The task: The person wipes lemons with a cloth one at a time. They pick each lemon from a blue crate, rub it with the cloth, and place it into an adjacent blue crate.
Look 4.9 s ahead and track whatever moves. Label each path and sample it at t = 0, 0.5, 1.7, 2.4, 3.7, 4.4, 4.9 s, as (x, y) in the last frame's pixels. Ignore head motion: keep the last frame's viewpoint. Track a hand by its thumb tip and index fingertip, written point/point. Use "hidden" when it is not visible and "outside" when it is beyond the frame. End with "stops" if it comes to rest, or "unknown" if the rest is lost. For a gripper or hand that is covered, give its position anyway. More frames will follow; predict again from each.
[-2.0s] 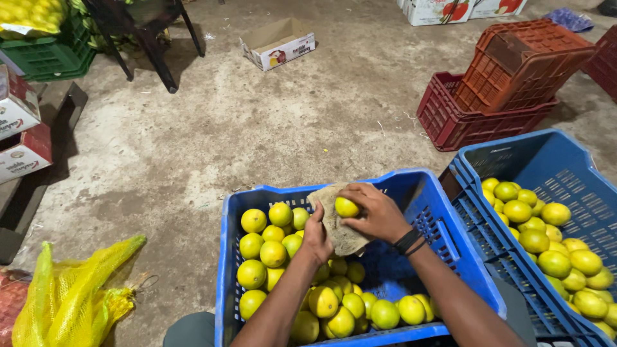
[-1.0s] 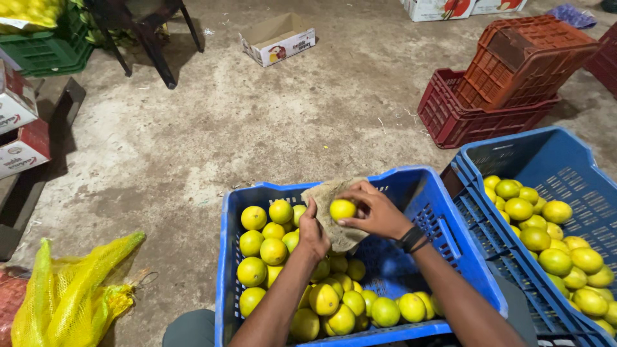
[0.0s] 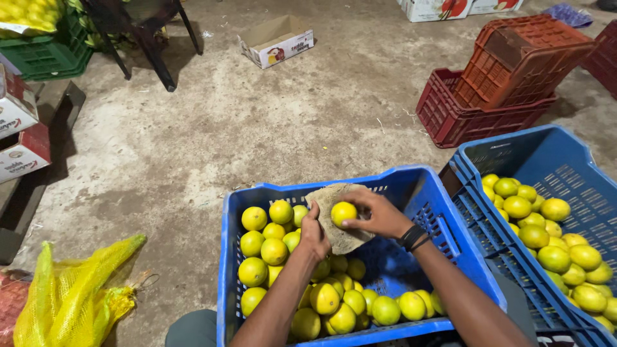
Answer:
beige wiping cloth: (335, 220) (338, 221) (336, 224) (332, 220) (331, 205) (336, 212) (335, 213)
yellow-green lemon: (396, 219) (396, 219) (396, 219) (396, 219) (386, 221) (375, 255) (355, 189)
right hand: (345, 225)/(340, 198) (345, 232)/(337, 204) (348, 224)/(346, 195) (336, 218)/(341, 191) (387, 223)/(383, 204) (380, 260)/(366, 247) (356, 209)/(355, 181)

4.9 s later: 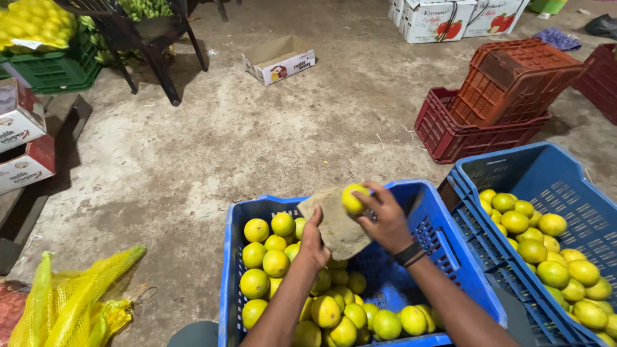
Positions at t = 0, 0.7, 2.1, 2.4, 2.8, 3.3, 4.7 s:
yellow-green lemon: (355, 199) (339, 208) (348, 215) (338, 218) (338, 237) (334, 228) (347, 214)
left hand: (317, 205)/(340, 203) (311, 209)/(337, 206) (314, 210)/(339, 206) (313, 211)/(338, 207) (318, 210)/(346, 215) (311, 211)/(338, 210) (312, 211)/(335, 205)
right hand: (355, 219)/(355, 191) (339, 230)/(338, 198) (342, 221)/(348, 200) (340, 221)/(343, 201) (337, 245)/(331, 220) (335, 238)/(332, 212) (340, 228)/(345, 201)

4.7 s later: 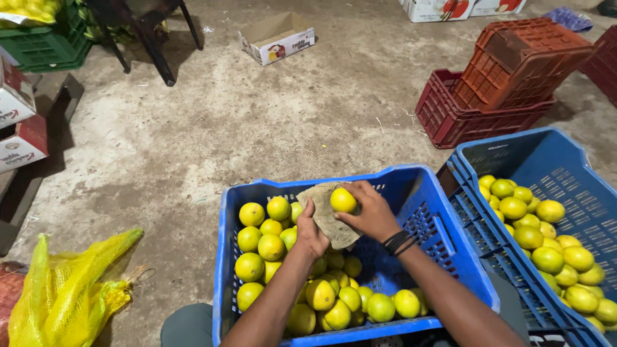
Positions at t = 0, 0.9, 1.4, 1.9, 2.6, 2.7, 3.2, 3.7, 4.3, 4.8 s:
yellow-green lemon: (343, 200) (331, 201) (331, 206) (341, 198) (341, 205) (344, 199) (344, 202) (337, 204) (336, 209) (337, 212)
right hand: (336, 214)/(342, 186) (337, 202)/(341, 185) (333, 221)/(331, 193) (336, 212)/(343, 186) (335, 219)/(337, 191) (334, 212)/(340, 187) (333, 214)/(343, 188) (332, 221)/(333, 191) (341, 221)/(337, 196) (341, 226)/(334, 194)

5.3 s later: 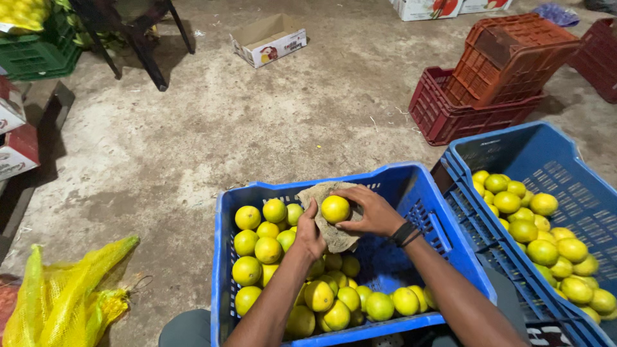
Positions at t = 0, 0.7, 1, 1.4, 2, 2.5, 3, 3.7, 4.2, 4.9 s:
yellow-green lemon: (335, 209) (336, 198) (339, 205) (345, 207) (347, 198) (348, 200) (354, 200) (346, 213) (349, 205) (341, 218)
right hand: (341, 226)/(336, 191) (346, 216)/(339, 183) (340, 221)/(332, 192) (341, 220)/(339, 192) (347, 217)/(340, 192) (349, 219)/(343, 193) (348, 220)/(345, 194) (344, 222)/(341, 195) (338, 217)/(349, 189) (345, 228)/(341, 204)

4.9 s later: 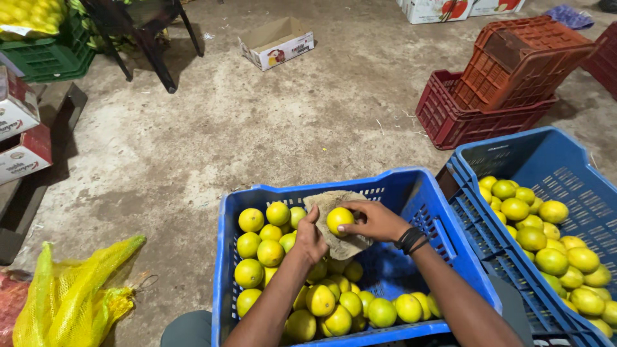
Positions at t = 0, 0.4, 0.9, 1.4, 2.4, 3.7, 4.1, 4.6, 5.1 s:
beige wiping cloth: (335, 224) (336, 227) (335, 226) (334, 226) (331, 219) (329, 206) (330, 208) (330, 209) (333, 215)
yellow-green lemon: (340, 221) (342, 213) (343, 208) (340, 210) (344, 214) (333, 210) stops
right hand: (344, 231)/(341, 207) (343, 225)/(338, 194) (341, 227)/(338, 195) (345, 224)/(340, 196) (345, 231)/(343, 198) (336, 226)/(331, 192) (337, 227)/(330, 193) (336, 228)/(330, 191) (337, 227)/(337, 196)

